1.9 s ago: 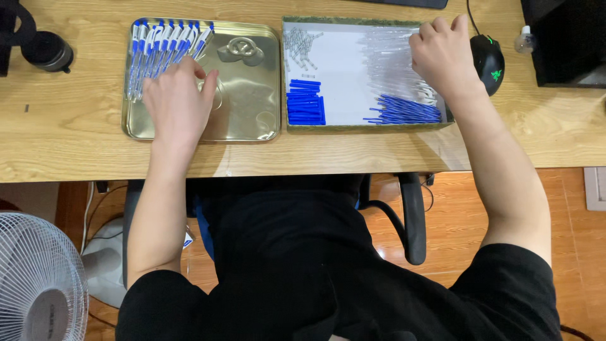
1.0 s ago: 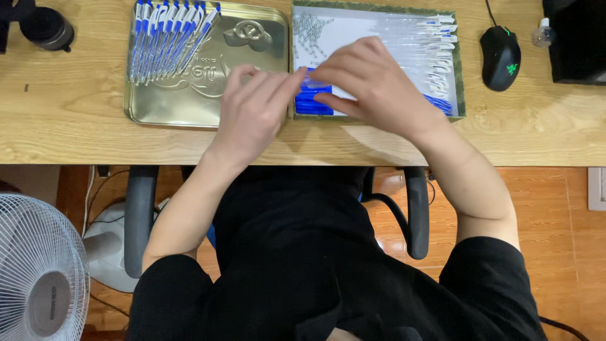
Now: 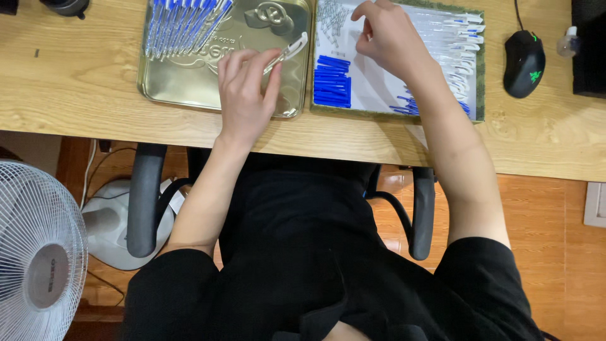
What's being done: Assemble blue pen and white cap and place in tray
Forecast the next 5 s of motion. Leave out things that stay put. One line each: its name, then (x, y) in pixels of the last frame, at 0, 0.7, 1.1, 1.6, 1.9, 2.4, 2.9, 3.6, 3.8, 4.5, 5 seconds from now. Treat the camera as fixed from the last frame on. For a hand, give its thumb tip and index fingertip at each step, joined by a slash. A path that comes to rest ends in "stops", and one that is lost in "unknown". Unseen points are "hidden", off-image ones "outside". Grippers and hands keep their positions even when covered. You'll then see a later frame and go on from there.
clear pen barrel with white clip: (280, 58) (316, 82) (317, 84) (311, 84) (311, 82) (311, 84) (331, 104) (335, 111) (330, 107) (324, 108) (325, 110)
thin blue ink refill: hidden hidden hidden hidden hidden (440, 85) (433, 60) (401, 63) (353, 92) hidden hidden
short blue pen plunger: hidden hidden hidden hidden hidden hidden hidden hidden hidden (366, 86) (395, 64)
left hand: (279, 64)/(279, 52) (302, 90)/(311, 78) (304, 92)/(311, 79) (301, 94)/(308, 79) (301, 95)/(305, 80) (300, 98)/(305, 85) (321, 114)/(327, 100) stops
right hand: (371, 39)/(355, 21) (346, 64)/(347, 59) (347, 62)/(346, 58) (386, 62)/(384, 63) (430, 106)/(435, 105) (441, 87)/(439, 86) (435, 51)/(468, 13) (404, 60)/(442, 27) (380, 75)/(388, 46) (377, 96)/(365, 82) (405, 57)/(399, 51)

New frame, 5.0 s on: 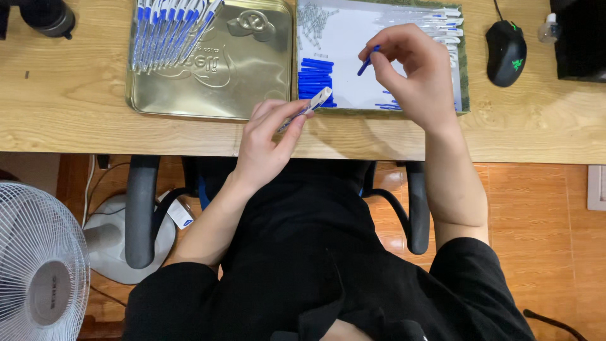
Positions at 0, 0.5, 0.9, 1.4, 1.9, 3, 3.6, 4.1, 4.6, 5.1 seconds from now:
clear pen barrel with white clip: (305, 110) (304, 110) (304, 110) (307, 113) (314, 114) (318, 115) (319, 119) (327, 114) (330, 117) (323, 121)
short blue pen plunger: (368, 61) (407, 75) (380, 74) (362, 86) (336, 104) (347, 92) (327, 113) (336, 101) (338, 106) (328, 113)
left hand: (302, 118)/(308, 104) (301, 119)/(306, 105) (300, 120)/(306, 105) (304, 120)/(310, 105) (308, 121)/(314, 109) (310, 126)/(315, 112) (312, 127)/(318, 116) (316, 132)/(322, 117) stops
right hand: (377, 53)/(370, 47) (381, 57)/(369, 62) (362, 79)/(368, 69) (351, 88)/(354, 84) (344, 107)/(335, 102) (342, 90)/(351, 77) (330, 111)/(328, 99) (323, 121)/(336, 77) (326, 126)/(351, 63) (319, 131)/(323, 86)

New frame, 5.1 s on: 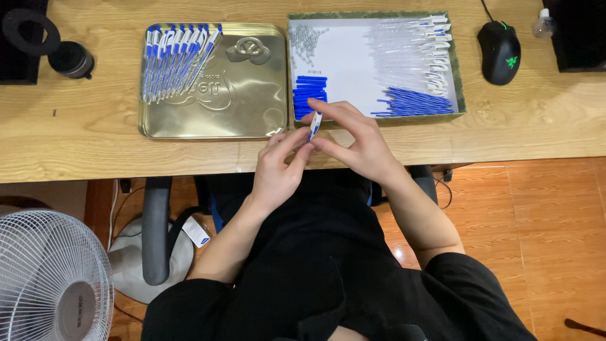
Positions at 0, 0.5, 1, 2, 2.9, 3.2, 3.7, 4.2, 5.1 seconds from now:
clear pen barrel with white clip: (312, 132) (312, 130) (316, 127) (315, 128) (211, 46) (216, 45) (207, 61) stops
short blue pen plunger: (315, 123) (316, 120) (322, 115) (322, 114) (220, 33) stops
left hand: (309, 146)/(312, 130) (310, 146)/(312, 130) (312, 146)/(314, 131) (310, 144)/(312, 127) (218, 49)/(198, 44) (229, 48)/(204, 50) (253, 78)/(245, 85) (248, 85)/(246, 95) (250, 92)/(249, 103)
right hand: (310, 141)/(309, 99) (310, 145)/(313, 98) (309, 140)/(317, 86) (318, 133)/(340, 77) (323, 122)/(316, 107) (398, 59)/(400, 44) (411, 58)/(411, 57) (413, 66)/(412, 61) (401, 38)/(409, 35)

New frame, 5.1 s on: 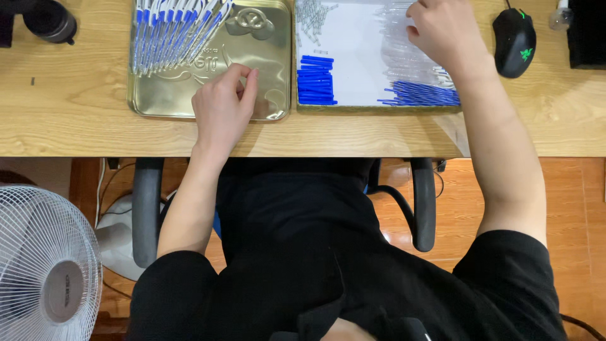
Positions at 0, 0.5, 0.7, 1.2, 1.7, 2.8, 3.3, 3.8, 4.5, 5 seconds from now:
clear pen barrel with white clip: hidden hidden (416, 30) (307, 112) (298, 88) (310, 98) (311, 99) (313, 106) (307, 103) (306, 95)
small metal spring: hidden hidden hidden hidden hidden hidden (329, 16) (328, 86) hidden hidden
left hand: (253, 73)/(251, 85) (253, 78)/(252, 88) (252, 79)/(251, 88) (299, 111)/(322, 100) (294, 110)/(303, 94) (303, 119)/(313, 106) (304, 121)/(314, 107) (306, 125)/(312, 108) (303, 122)/(306, 106) (305, 117)/(308, 103)
right hand: (414, 24)/(423, 21) (418, 37)/(423, 26) (421, 33)/(424, 25) (306, 121)/(303, 123) (331, 37)/(325, 22) (330, 22)/(335, 30) (331, 20)/(332, 17) (326, 79)/(329, 74) (364, 48)/(361, 36) (431, 95)/(431, 103)

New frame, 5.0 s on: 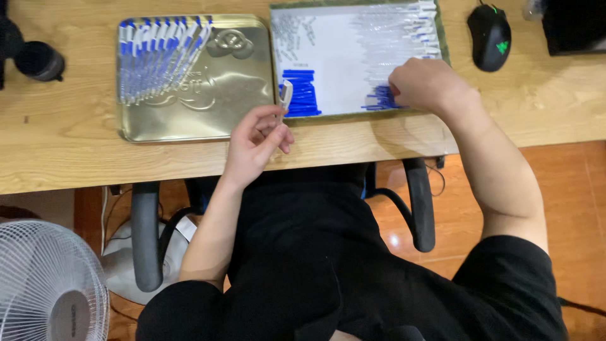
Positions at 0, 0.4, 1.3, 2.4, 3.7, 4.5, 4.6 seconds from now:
clear pen barrel with white clip: (283, 106) (282, 108) (287, 118) (271, 110) (269, 108) stops
thin blue ink refill: hidden (388, 68) (343, 52) (349, 97) (266, 110) (262, 114) (261, 115)
short blue pen plunger: hidden hidden hidden hidden (312, 99) (313, 70) (309, 76)
left hand: (284, 128)/(286, 113) (283, 130)/(285, 113) (288, 136)/(286, 120) (258, 118)/(261, 110) stops
right hand: (409, 94)/(411, 102) (394, 66)/(390, 58) (322, 73)/(322, 61) (362, 94)/(355, 102) (314, 104)/(312, 100) (322, 62)/(318, 54) (317, 70)/(311, 61)

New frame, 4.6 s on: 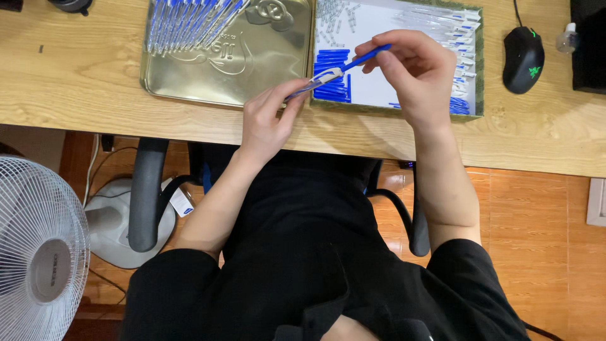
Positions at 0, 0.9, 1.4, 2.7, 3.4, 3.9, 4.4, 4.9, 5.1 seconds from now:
clear pen barrel with white clip: (309, 85) (310, 87) (308, 86) (329, 96) (347, 117) (348, 112) (341, 115) (254, 33) (241, 22)
short blue pen plunger: (367, 57) (359, 67) (328, 76) (357, 90) (369, 118) (374, 112) (361, 115) (275, 13) (255, 6)
left hand: (303, 94)/(306, 81) (301, 92)/(306, 83) (301, 92)/(304, 84) (311, 102)/(319, 93) (334, 118)/(345, 111) (332, 115)/(342, 107) (330, 116)/(341, 110) (251, 44)/(239, 40) (243, 30)/(228, 28)
right hand: (377, 52)/(373, 42) (368, 66)/(374, 60) (339, 84)/(339, 64) (372, 109)/(371, 82) (354, 118)/(356, 107) (358, 118)/(364, 86) (347, 119)/(349, 106) (372, 98)/(376, 70) (374, 96)/(376, 74)

